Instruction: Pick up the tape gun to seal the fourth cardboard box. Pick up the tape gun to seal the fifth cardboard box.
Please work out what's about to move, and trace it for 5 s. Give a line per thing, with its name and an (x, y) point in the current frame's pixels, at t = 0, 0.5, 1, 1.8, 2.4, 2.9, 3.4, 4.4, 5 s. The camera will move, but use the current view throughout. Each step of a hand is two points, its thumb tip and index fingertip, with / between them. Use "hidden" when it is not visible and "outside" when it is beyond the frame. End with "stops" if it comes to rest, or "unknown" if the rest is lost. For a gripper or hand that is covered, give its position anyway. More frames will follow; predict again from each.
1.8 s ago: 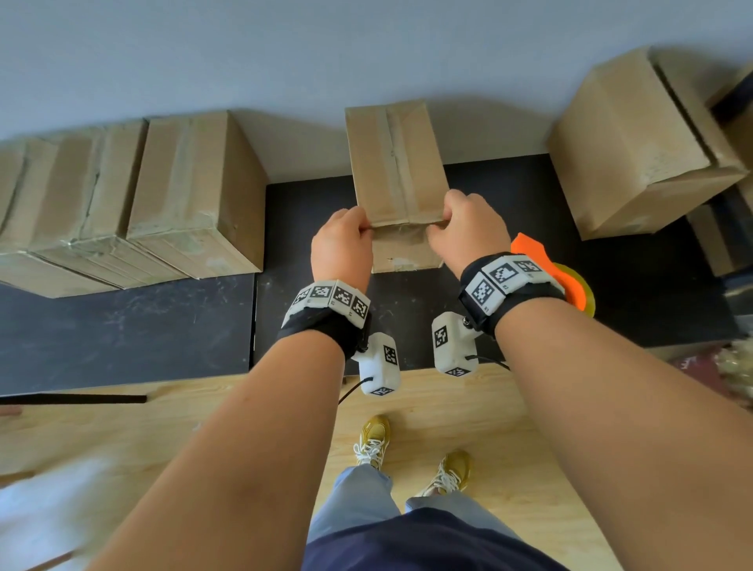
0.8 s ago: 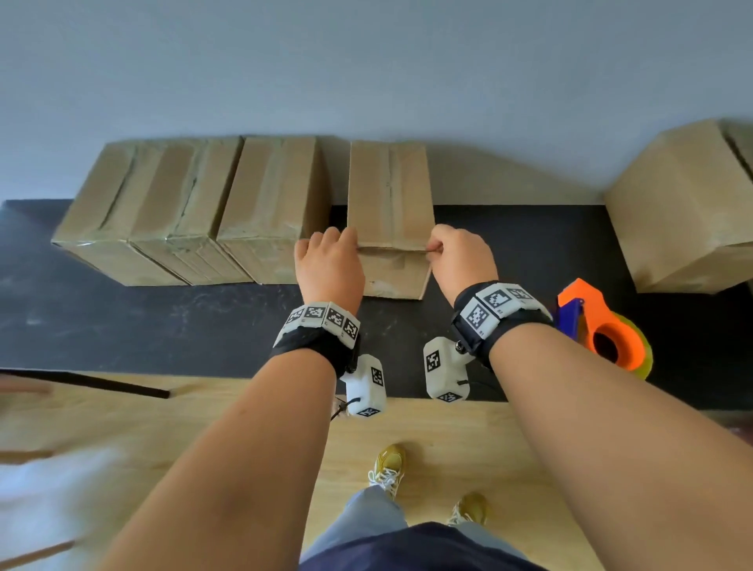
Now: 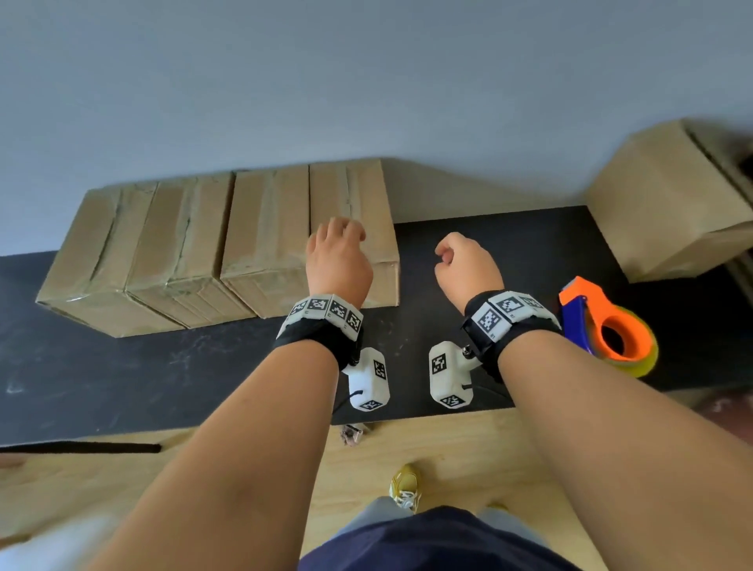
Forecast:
taped cardboard box: (355, 224) (333, 234) stops
cardboard box with small printed mark: (671, 202) (671, 202) (671, 202) (668, 194) (618, 202) (522, 240) (530, 259) stops
orange and purple tape gun: (607, 328) (601, 320) (599, 328) (728, 325) (740, 304) (703, 289) (744, 225) (713, 228) (705, 228)
left hand: (350, 253)/(363, 234) (519, 271)/(532, 248) (569, 283)/(575, 263) (729, 242)/(750, 201) (709, 243)/(726, 205) (626, 277)/(634, 233) (693, 173)/(668, 191) (640, 180)/(647, 188) (582, 129)/(577, 146)
right hand: (447, 262)/(440, 251) (588, 322)/(600, 326) (587, 350)/(603, 352) outside outside outside outside outside outside

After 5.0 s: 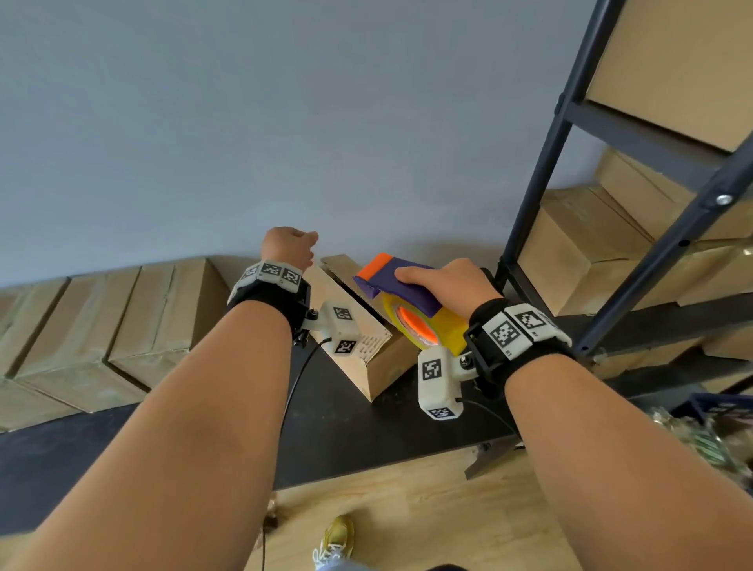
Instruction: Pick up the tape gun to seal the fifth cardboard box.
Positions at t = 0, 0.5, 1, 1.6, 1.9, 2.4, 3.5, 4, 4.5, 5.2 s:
cardboard box with small printed mark: (362, 330) (362, 330) (362, 330) (362, 330) (362, 330) (355, 332) (367, 322) (365, 322) (358, 316) (356, 316)
orange and purple tape gun: (408, 301) (353, 279) (348, 282) (349, 283) (349, 282) (350, 280) (444, 358) (446, 364) (451, 367) (466, 381)
left hand: (311, 232)/(313, 245) (289, 229)/(285, 241) (304, 255)/(304, 262) (305, 294)/(313, 291) (301, 269)/(314, 265) (307, 279)/(325, 264) (310, 293)/(324, 263) (340, 291)/(347, 256) (404, 301)/(411, 291) (405, 302)/(411, 292)
right hand: (396, 269)/(418, 290) (342, 249)/(362, 265) (341, 256)/(361, 271) (339, 255)/(359, 272) (337, 257)/(355, 268) (334, 255)/(354, 263) (430, 336)/(457, 343) (432, 344)/(459, 351) (441, 351)/(466, 364) (458, 361)/(478, 379)

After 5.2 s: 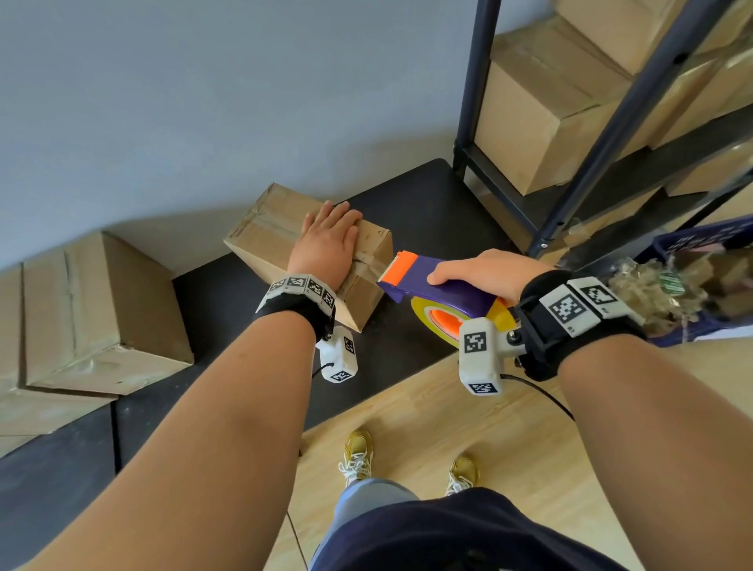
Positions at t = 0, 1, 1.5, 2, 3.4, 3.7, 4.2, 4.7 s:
cardboard box with small printed mark: (308, 251) (310, 253) (310, 255) (313, 256) (317, 252) (318, 249) (297, 266) (297, 278)
orange and purple tape gun: (439, 297) (419, 299) (418, 299) (425, 306) (419, 302) (415, 299) (435, 310) (433, 285)
left hand: (354, 224)/(359, 209) (369, 233)/(351, 200) (337, 246)/(326, 234) (377, 245)/(373, 216) (376, 259)/(359, 219) (374, 258)/(359, 218) (358, 252)/(336, 221) (329, 269)/(334, 227)
right hand: (426, 278)/(452, 290) (404, 286)/(434, 288) (404, 287)/(431, 290) (413, 294)/(440, 309) (399, 285)/(431, 284) (398, 272)/(424, 284) (421, 291)/(449, 295) (418, 259)/(447, 266)

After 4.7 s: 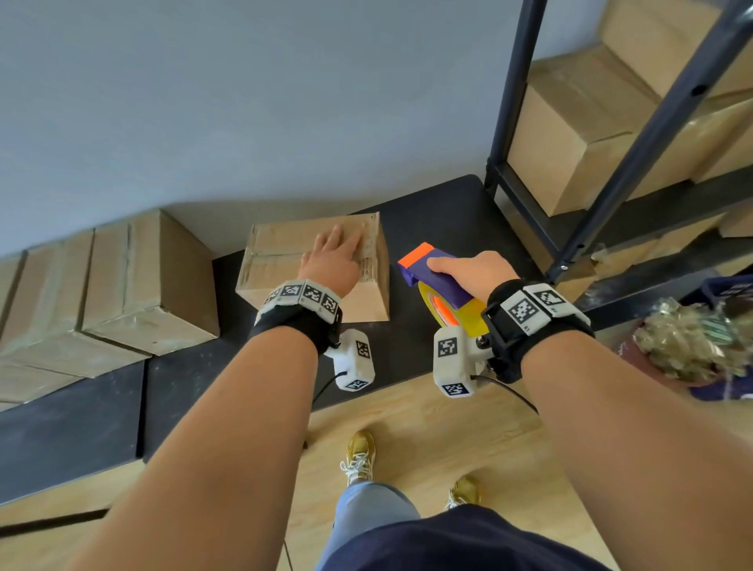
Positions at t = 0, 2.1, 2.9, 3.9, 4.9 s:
cardboard box with small printed mark: (315, 265) (347, 294) (348, 284) (324, 278) (322, 288)
orange and purple tape gun: (441, 288) (420, 274) (390, 262) (396, 282) (434, 333)
left hand: (347, 263)/(357, 225) (359, 183)/(355, 193) (353, 210)/(350, 206) (346, 244)/(368, 218) (398, 266)/(364, 220)
right hand: (428, 262)/(458, 273) (418, 235)/(451, 254) (394, 240)/(430, 253) (400, 258)/(433, 275) (425, 304)/(455, 316)

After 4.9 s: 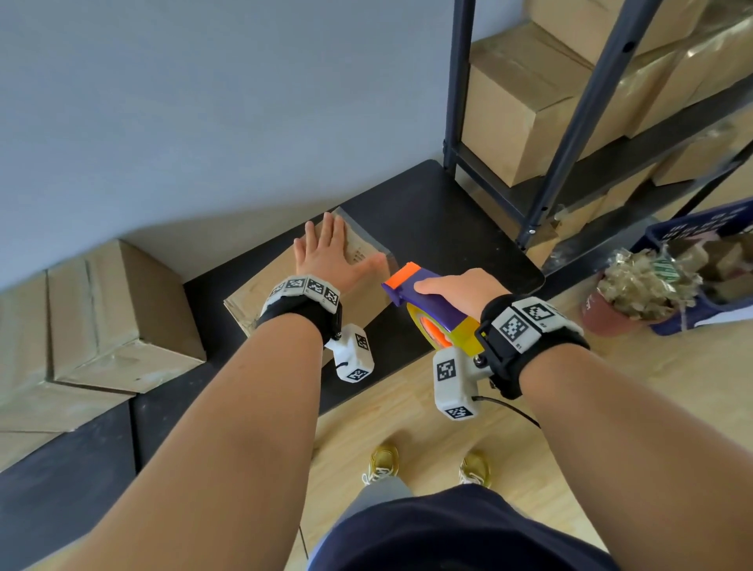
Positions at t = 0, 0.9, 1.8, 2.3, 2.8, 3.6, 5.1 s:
cardboard box with small printed mark: (312, 286) (311, 281) (310, 282) (307, 278) (309, 253) (285, 252) (285, 250)
orange and purple tape gun: (432, 308) (435, 307) (438, 263) (435, 264) (413, 269) stops
left hand: (381, 254)/(338, 215) (386, 254)/(338, 214) (384, 261)/(342, 224) (385, 263)/(345, 228) (331, 298)/(341, 249) (257, 303)/(266, 277) (280, 291)/(274, 278)
right hand: (415, 285)/(444, 292) (418, 280)/(421, 296) (425, 289)/(433, 282) (418, 294)/(418, 256) (408, 230)/(394, 219) (360, 257)/(329, 247) (344, 261)/(331, 252)

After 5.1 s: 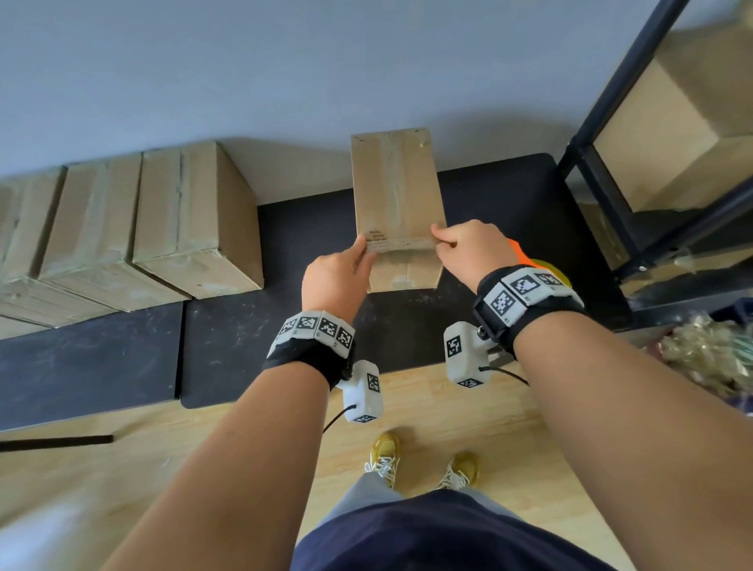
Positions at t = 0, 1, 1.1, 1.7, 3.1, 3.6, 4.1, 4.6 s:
cardboard box with small printed mark: (398, 208) (398, 205) (398, 204) (398, 204) (405, 204) (406, 212) (393, 226) (380, 232)
left hand: (371, 248)/(365, 232) (366, 247)/(360, 237) (383, 246)/(365, 236) (393, 243)/(362, 243) (452, 216)/(433, 203) (435, 237)/(433, 199) (432, 247)/(434, 218) (430, 236)/(426, 227)
right hand: (446, 237)/(432, 224) (421, 239)/(438, 243) (419, 239)/(438, 241) (412, 240)/(436, 238) (526, 247)/(512, 231) (494, 292)/(518, 294) (497, 289)/(518, 296) (530, 227)/(539, 256)

